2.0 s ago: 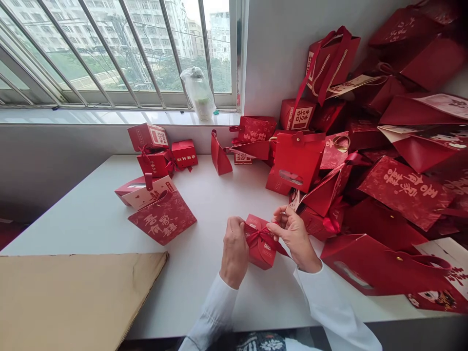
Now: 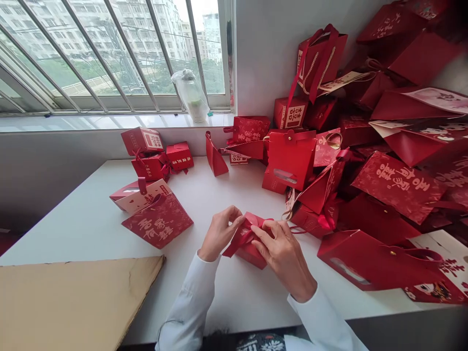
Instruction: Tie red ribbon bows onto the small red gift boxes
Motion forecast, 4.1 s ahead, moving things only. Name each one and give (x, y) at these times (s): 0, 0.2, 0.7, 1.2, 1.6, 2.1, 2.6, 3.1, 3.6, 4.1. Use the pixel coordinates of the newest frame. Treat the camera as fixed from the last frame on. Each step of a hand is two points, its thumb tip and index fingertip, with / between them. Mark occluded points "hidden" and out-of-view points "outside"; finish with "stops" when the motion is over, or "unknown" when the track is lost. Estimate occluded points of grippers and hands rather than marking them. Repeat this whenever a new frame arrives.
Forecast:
left hand: (245, 215)/(243, 224) (245, 213)/(242, 221) (243, 208)/(244, 215) (248, 214)/(243, 222) (251, 219)/(251, 226) (253, 217)/(243, 226) (246, 224)/(247, 214) (248, 220)/(249, 219) stops
right hand: (257, 239)/(249, 226) (257, 239)/(249, 230) (267, 238)/(258, 224) (274, 241)/(280, 238) (274, 242)/(276, 243) (275, 249)/(280, 243) (278, 256)/(279, 255) (270, 222)/(266, 221) (269, 229)/(268, 229) (268, 226)/(272, 237)

